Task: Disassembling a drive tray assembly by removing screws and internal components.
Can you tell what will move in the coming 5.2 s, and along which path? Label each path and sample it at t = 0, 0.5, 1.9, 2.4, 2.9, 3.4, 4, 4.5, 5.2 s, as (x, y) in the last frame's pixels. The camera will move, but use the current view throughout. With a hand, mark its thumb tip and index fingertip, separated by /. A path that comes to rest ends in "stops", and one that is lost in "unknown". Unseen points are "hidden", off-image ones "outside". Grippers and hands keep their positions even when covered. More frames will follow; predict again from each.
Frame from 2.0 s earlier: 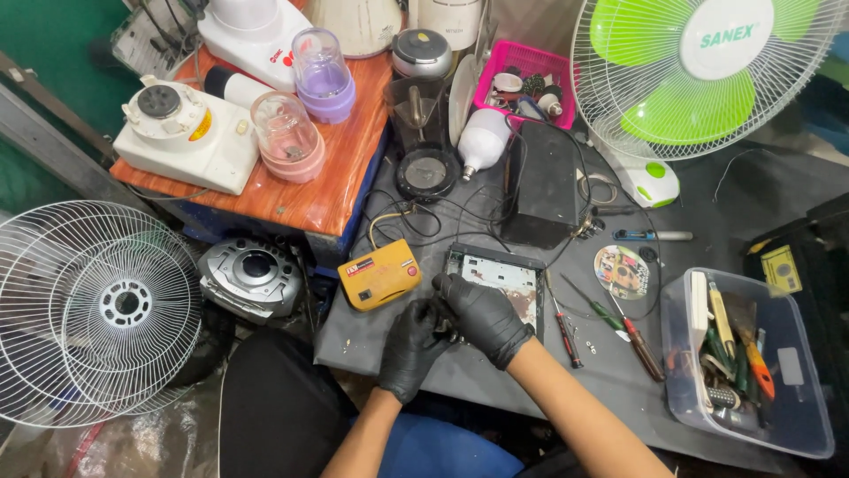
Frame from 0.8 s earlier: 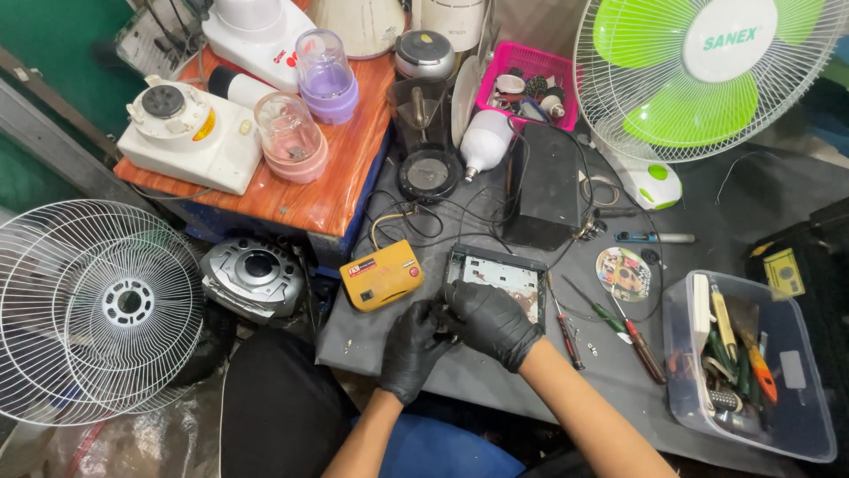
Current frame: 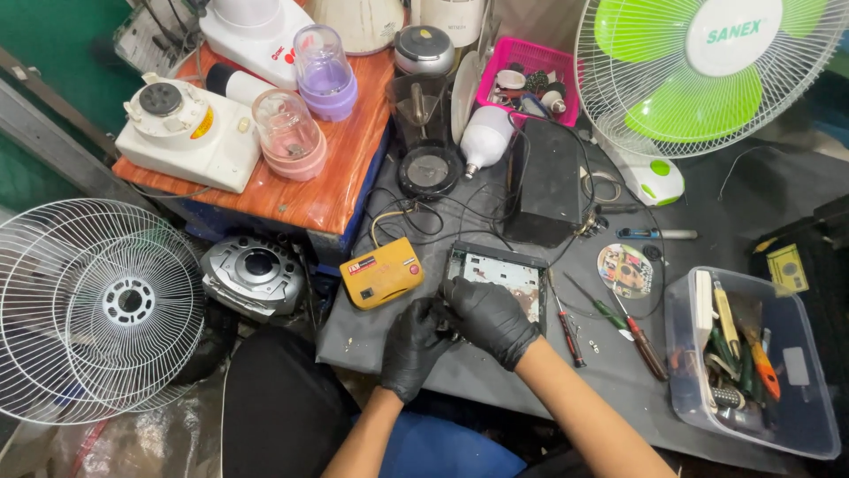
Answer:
orange and black screwdriver: hidden hidden (496, 299) (504, 306) (517, 305) (573, 303) (584, 315) (580, 315) (580, 327)
left hand: (458, 332)/(445, 309) (454, 334)/(445, 306) (452, 338)/(443, 298) (460, 339)/(441, 295) (464, 350)/(442, 293) (460, 339)/(443, 291) (466, 349)/(442, 288) (469, 356)/(440, 289) (436, 331)/(443, 292)
right hand: (438, 308)/(454, 299) (446, 314)/(450, 296) (499, 298)/(504, 286) (518, 303)/(522, 297) (525, 302)/(529, 295) (591, 309)/(595, 308) (579, 317)/(587, 313) (576, 316)/(585, 308) (451, 343)/(444, 310)

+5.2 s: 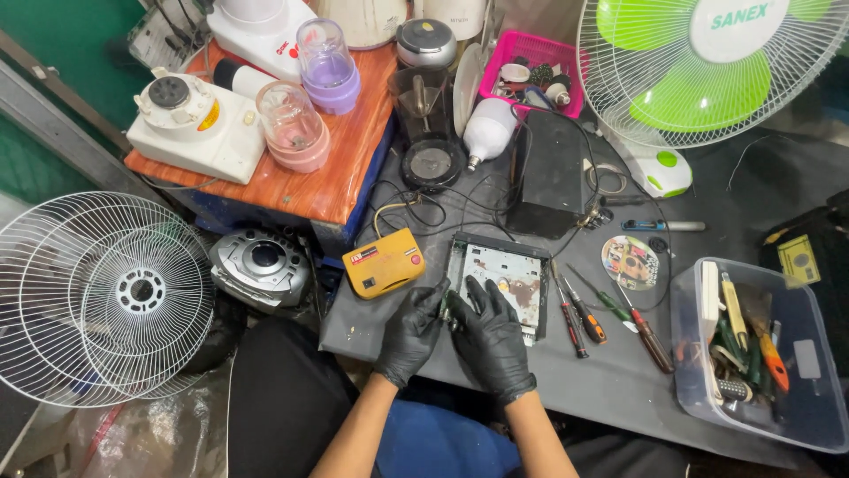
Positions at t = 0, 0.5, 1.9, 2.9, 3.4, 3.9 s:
metal disc drive assembly: (497, 284) (498, 283) (501, 277) (500, 264) stops
left hand: (441, 318)/(448, 280) (429, 314)/(451, 285) (438, 311)/(441, 278) (441, 300)/(442, 276) (431, 285)/(440, 280) (429, 284)/(438, 278)
right hand: (456, 331)/(449, 298) (456, 333)/(450, 290) (465, 321)/(460, 283) (477, 295)/(468, 257) (478, 294)/(471, 256) (474, 304)/(467, 262)

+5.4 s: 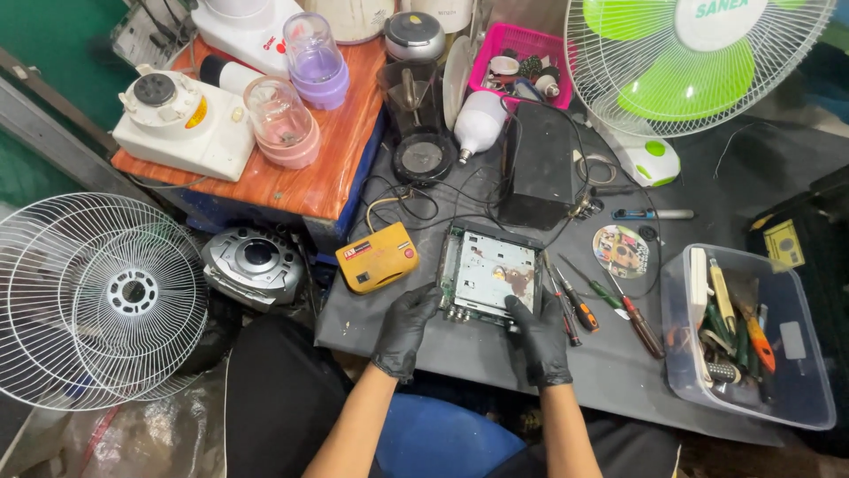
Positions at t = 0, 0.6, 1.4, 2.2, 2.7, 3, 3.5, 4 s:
metal disc drive assembly: (491, 272) (497, 269) (509, 274) (506, 280) (496, 281) stops
left hand: (447, 290)/(441, 284) (436, 289)/(439, 277) (449, 309)/(443, 278) (455, 317)/(448, 295) (452, 323)/(443, 301) (441, 303)/(441, 308) (451, 280)/(443, 277) (449, 253)/(453, 261)
right hand: (485, 289)/(522, 284) (508, 299)/(541, 269) (533, 309)/(563, 269) (529, 317)/(563, 260) (521, 309)/(544, 265) (518, 314)/(546, 263) (520, 314)/(543, 261) (518, 307)/(539, 262)

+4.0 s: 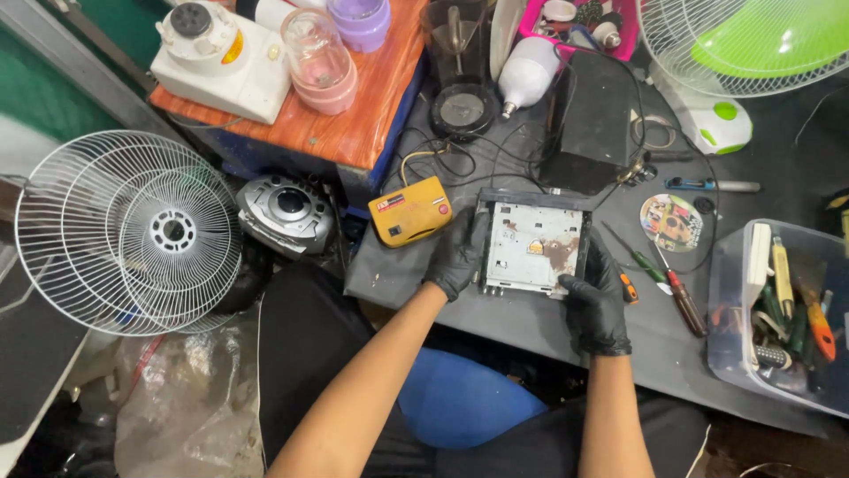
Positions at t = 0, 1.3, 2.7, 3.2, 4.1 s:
right hand: (556, 273)/(584, 228) (487, 300)/(508, 238) (494, 293)/(510, 237) (498, 291)/(512, 239) (545, 263)/(575, 232)

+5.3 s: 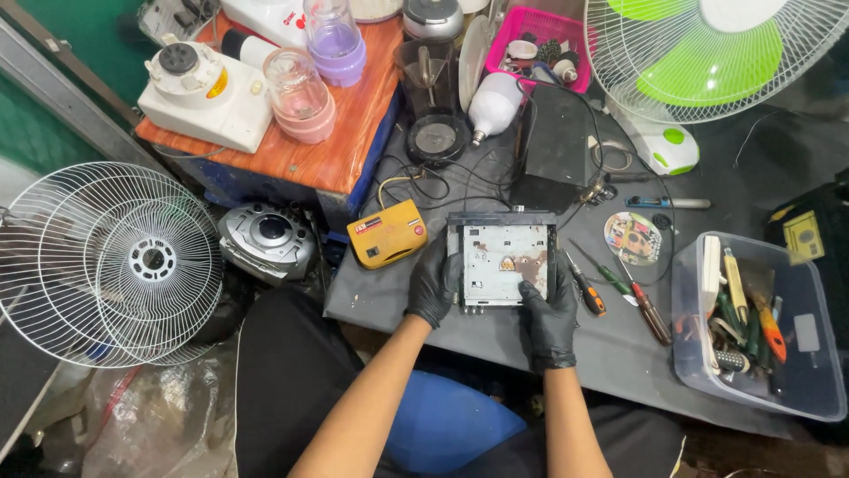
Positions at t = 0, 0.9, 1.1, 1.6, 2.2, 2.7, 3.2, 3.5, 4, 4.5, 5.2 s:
orange and black screwdriver: (586, 288) (586, 288) (586, 288) (586, 288) (586, 288) (586, 288) (586, 288) (583, 287) (603, 288) (632, 290) (627, 292)
left hand: (460, 251)/(455, 227) (453, 255)/(451, 227) (455, 256)/(452, 226) (479, 265)/(454, 228) (471, 257)/(452, 225) (459, 254)/(455, 231) (451, 254)/(451, 230) (452, 251)/(452, 229) (453, 253)/(451, 231) (452, 253)/(448, 229) (560, 300)/(568, 273)
right hand: (516, 275)/(549, 247) (521, 273)/(552, 246) (521, 271)/(551, 244) (517, 272)/(550, 244) (514, 270)/(547, 242) (527, 276)/(554, 252) (577, 285)/(587, 258) (583, 296)/(591, 283) (606, 292)/(611, 279) (645, 291)/(654, 281) (644, 289)/(651, 281)

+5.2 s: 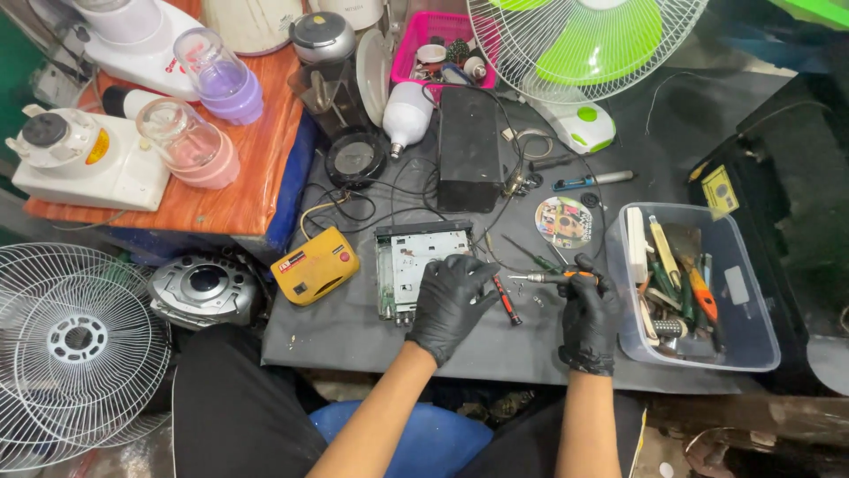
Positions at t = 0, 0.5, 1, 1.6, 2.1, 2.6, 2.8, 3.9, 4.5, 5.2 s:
orange and black screwdriver: (560, 278) (560, 271) (574, 275) (564, 271) (567, 272) (570, 273) (572, 276) (500, 272) (475, 284) (474, 285)
left hand: (496, 298)/(498, 270) (475, 256)/(480, 238) (463, 274)/(462, 244) (463, 275)/(462, 241) (462, 277)/(462, 241) (463, 274)/(464, 240) (463, 275)/(464, 240) (431, 273)/(430, 261) (427, 287)/(424, 275) (412, 287)/(414, 277)
right hand: (574, 272)/(580, 262) (570, 270)/(579, 259) (575, 274)/(592, 262) (570, 272)/(581, 258) (567, 271)/(580, 260) (568, 273)/(581, 262) (575, 278)/(589, 264) (519, 279)/(520, 266) (494, 289)/(495, 275) (494, 289)/(496, 276)

